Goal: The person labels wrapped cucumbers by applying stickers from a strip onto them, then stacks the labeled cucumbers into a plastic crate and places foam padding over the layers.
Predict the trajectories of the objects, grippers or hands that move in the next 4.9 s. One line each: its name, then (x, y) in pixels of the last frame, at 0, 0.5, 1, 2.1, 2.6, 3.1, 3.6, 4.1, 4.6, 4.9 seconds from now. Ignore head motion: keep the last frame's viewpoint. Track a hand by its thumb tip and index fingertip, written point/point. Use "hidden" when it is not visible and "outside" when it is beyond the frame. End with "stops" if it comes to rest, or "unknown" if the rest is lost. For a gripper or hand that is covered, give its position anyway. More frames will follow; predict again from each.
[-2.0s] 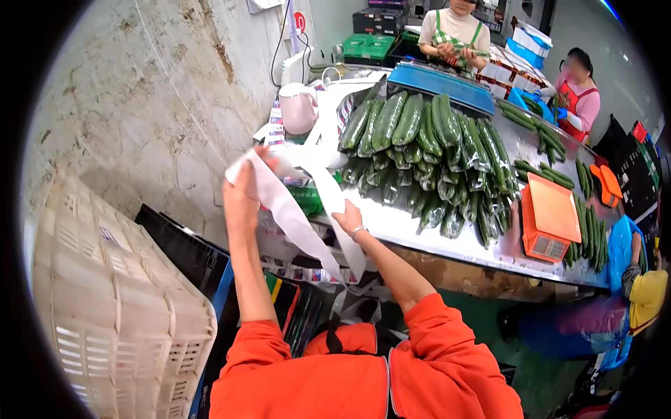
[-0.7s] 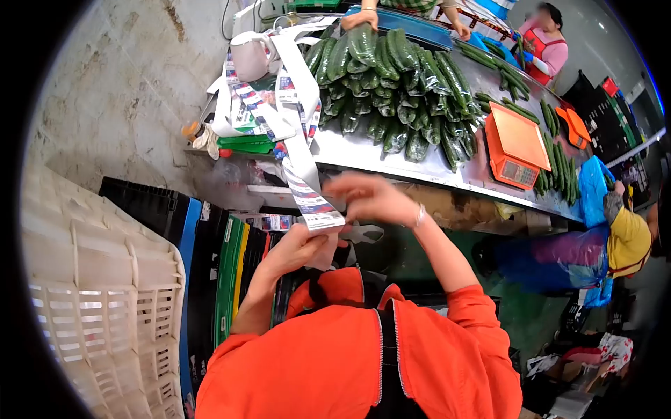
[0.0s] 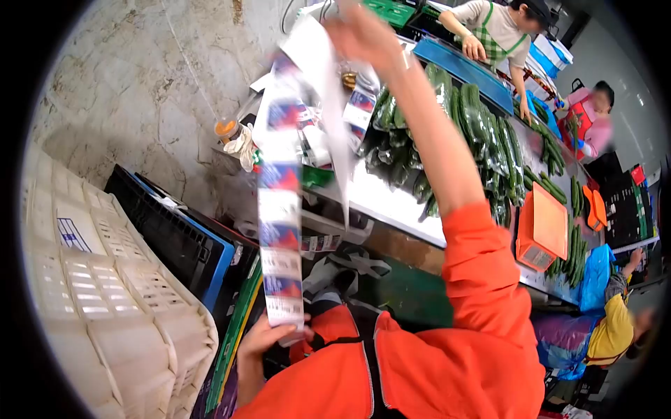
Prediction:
long strip of sticker labels: (280, 178) (258, 190) (248, 184) (427, 328) (466, 343) (441, 280) (392, 184) (385, 177) (418, 195) (432, 244)
wrapped cucumber pack: hidden hidden hidden hidden hidden (478, 105) (444, 96) (446, 95) (489, 148) (494, 238)
blue, red and white sticker: hidden hidden hidden hidden hidden (463, 263) (526, 176) (517, 153) (529, 187) (523, 240)
left hand: (293, 325)/(304, 316) (273, 284)/(264, 238) (291, 347)/(301, 351) (461, 402)/(467, 403) (471, 341)/(475, 339) (447, 279)/(458, 282) (429, 95)/(412, 93) (442, 90)/(438, 87) (470, 139)/(472, 144) (483, 196)/(485, 216)
right hand: (332, 38)/(315, 37) (286, 193)/(296, 174) (298, 50)/(303, 51) (453, 337)/(447, 326) (479, 348)/(493, 336) (480, 260)/(479, 254) (533, 196)/(531, 188) (526, 172)/(521, 161) (540, 188)/(540, 167) (533, 235)/(534, 215)

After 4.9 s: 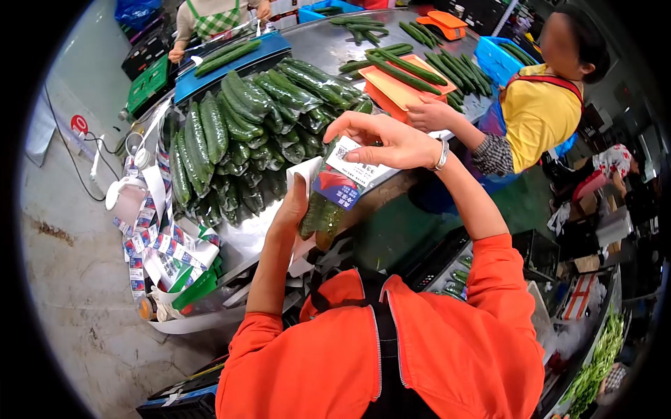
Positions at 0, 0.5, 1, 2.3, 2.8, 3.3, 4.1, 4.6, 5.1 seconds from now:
long strip of sticker labels: (302, 246) (331, 263) (340, 275) (416, 312) (399, 285) (390, 291) (419, 266) (347, 261) (329, 238)
wrapped cucumber pack: (335, 189) (385, 206) (402, 227) (474, 276) (475, 254) (475, 243) hidden hidden hidden
blue, red and white sticker: (345, 174) (414, 165) (412, 217) (467, 276) (471, 252) (469, 243) hidden hidden hidden
left hand: (288, 170)/(324, 166) (339, 185)/(374, 192) (360, 197)/(383, 205) (436, 269)/(432, 268) (392, 297)/(387, 298) (379, 299)/(378, 303) (417, 270)/(418, 257) (352, 257)/(358, 240) (327, 222)/(330, 216)
right hand: (348, 159)/(330, 141) (431, 152)/(417, 127) (422, 207)/(408, 181) (457, 276)/(445, 271) (477, 253)/(469, 254) (471, 245)/(476, 248) (430, 257)/(431, 242) (355, 235)/(351, 227) (326, 210)/(324, 202)

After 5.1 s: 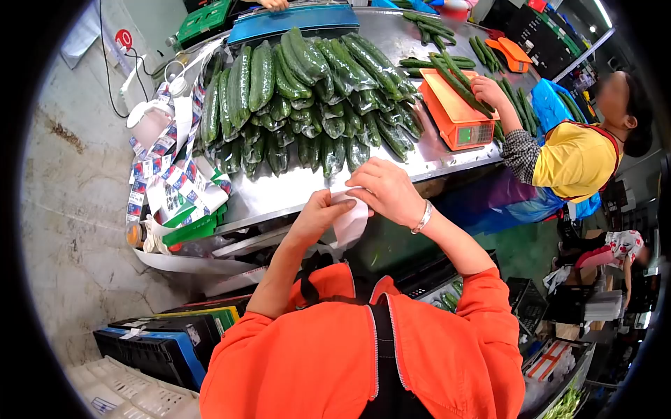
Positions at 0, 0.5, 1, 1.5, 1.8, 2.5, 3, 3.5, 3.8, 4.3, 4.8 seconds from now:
long strip of sticker labels: (349, 220) (343, 217) (311, 156) (312, 160) (312, 157) (385, 201) (433, 268) (435, 279) (430, 283) (427, 298) (429, 301)
wrapped cucumber pack: (303, 56) (303, 56) (310, 61) (301, 64) (306, 63) (374, 125) (422, 178) (423, 182) (416, 186) (409, 216) (404, 217)
blue, red and white sticker: hidden (369, 149) (446, 138) (455, 135) (435, 143) (429, 120) (474, 204) (471, 216) (466, 219) (461, 248) (457, 246)
left hand: (352, 203)/(355, 199) (343, 219)/(364, 213) (294, 52)/(277, 59) (312, 51)/(296, 53) (307, 39)/(296, 43) (389, 124)/(388, 108) (439, 184)/(457, 183) (457, 207)/(459, 196) (456, 213)/(452, 198) (454, 238)/(452, 232) (454, 242)/(454, 235)
right hand: (356, 191)/(356, 182) (383, 131)/(381, 134) (464, 146)/(454, 149) (469, 155)/(464, 144) (448, 153)/(447, 146) (442, 151)/(439, 141) (477, 225)/(474, 214) (476, 238)/(473, 226) (470, 241)/(468, 229) (468, 263)/(471, 257) (482, 275)/(488, 276)

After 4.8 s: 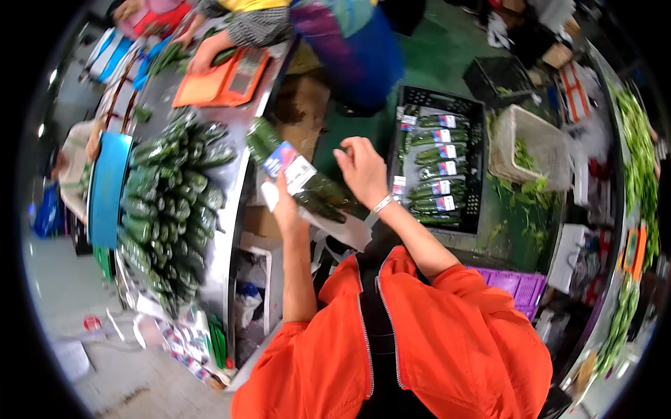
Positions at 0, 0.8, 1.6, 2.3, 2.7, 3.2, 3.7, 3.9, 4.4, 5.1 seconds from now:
long strip of sticker labels: (333, 225) (361, 209) (368, 249) (312, 312) (294, 348) (272, 373) (204, 302) (273, 237) (409, 137) (386, 145)
wrapped cucumber pack: (296, 172) (412, 196) (401, 178) hidden hidden hidden hidden hidden (400, 180) (400, 180)
white foam padding sheet: hidden hidden hidden hidden hidden hidden (151, 185) (324, 138) (460, 94) (414, 125)
blue, red and white sticker: (289, 168) (416, 191) (402, 175) hidden hidden hidden hidden hidden (402, 177) (402, 177)
left hand: (278, 172)/(279, 165) (364, 202)/(366, 201) (358, 241)/(361, 242) (294, 313)/(283, 292) (278, 350)/(261, 331) (257, 381)/(240, 365) (172, 306)/(156, 312) (249, 195)/(207, 195) (425, 75)/(417, 66) (407, 170)/(407, 164)
right hand: (336, 154)/(344, 144) (417, 184)/(414, 188) (404, 171)/(412, 174) (222, 185)/(212, 175) unknown

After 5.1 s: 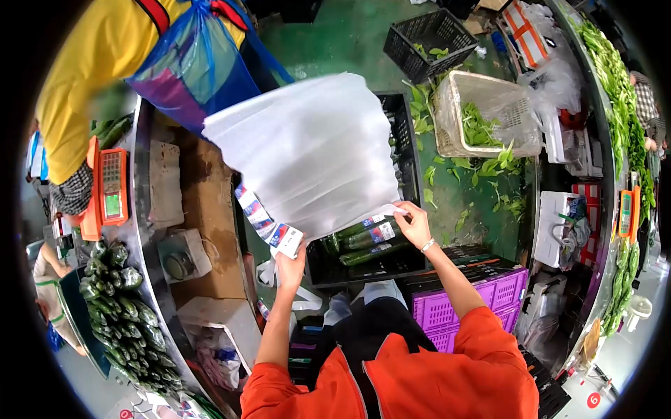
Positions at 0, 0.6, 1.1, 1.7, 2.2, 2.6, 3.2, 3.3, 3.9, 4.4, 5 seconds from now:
long strip of sticker labels: (267, 223) (278, 230) (278, 229) (297, 223) (296, 224) (298, 220) (249, 336) (243, 355) (183, 413) (172, 389) (152, 357)
white foam padding sheet: (312, 157) (354, 197) (350, 194) (356, 196) (355, 190) (358, 186) (352, 189) stops
blue, red and white sticker: hidden hidden hidden hidden hidden hidden hidden hidden (108, 354) (117, 386) (120, 388)
left hand: (302, 246)/(301, 236) (328, 252)/(328, 241) (334, 261)/(334, 261) (348, 268)/(344, 264) (348, 264)/(341, 255) (345, 260)/(341, 262) (253, 331)/(258, 322) (240, 347)/(243, 336) outside/(165, 406) (137, 383)/(142, 380) (127, 373)/(130, 364)
right hand: (397, 213)/(396, 208) (386, 184)/(387, 167) (365, 132)/(366, 129) (365, 145)/(365, 134) (368, 124)/(369, 121) (357, 169)/(357, 154) (244, 329)/(232, 321) (228, 347)/(220, 342) (103, 349)/(112, 351) (119, 385)/(114, 382) (118, 388)/(110, 382)

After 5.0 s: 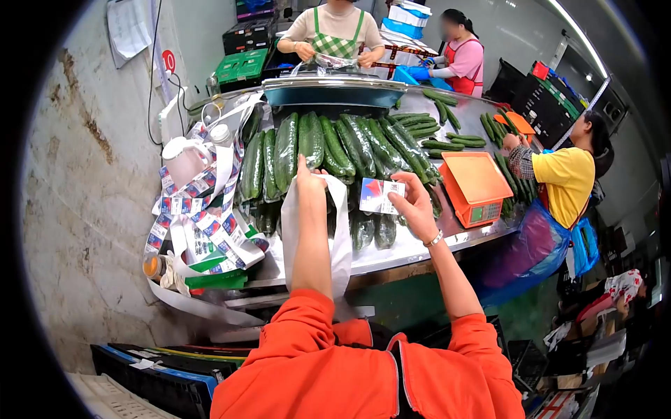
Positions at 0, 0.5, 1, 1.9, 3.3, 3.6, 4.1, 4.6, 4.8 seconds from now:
long strip of sticker labels: (330, 215) (330, 227) (391, 281) (427, 322) (423, 376) (403, 380) (395, 387) (415, 362) (452, 349)
wrapped cucumber pack: (310, 140) (328, 145) (447, 235) (479, 280) (481, 362) (481, 356) (488, 346) stops
blue, red and white sticker: (382, 196) (419, 181) (459, 242) (487, 281) (483, 362) (482, 357) (491, 349) (497, 350) (497, 350)
left hand: (298, 152)/(305, 161) (309, 177)/(306, 173) (381, 242)/(386, 233) (427, 284)/(429, 273) (427, 376)/(418, 380) (404, 373)/(400, 383) (397, 378)/(389, 380) (419, 361)/(414, 360) (456, 351)/(455, 345)
right hand: (389, 195)/(392, 178) (425, 184)/(422, 154) (456, 239)/(450, 211) (502, 269)/(523, 255) (482, 358)/(479, 364) (479, 354)/(482, 355) (486, 349)/(491, 347) (481, 345)/(488, 338) (473, 350)/(480, 338)

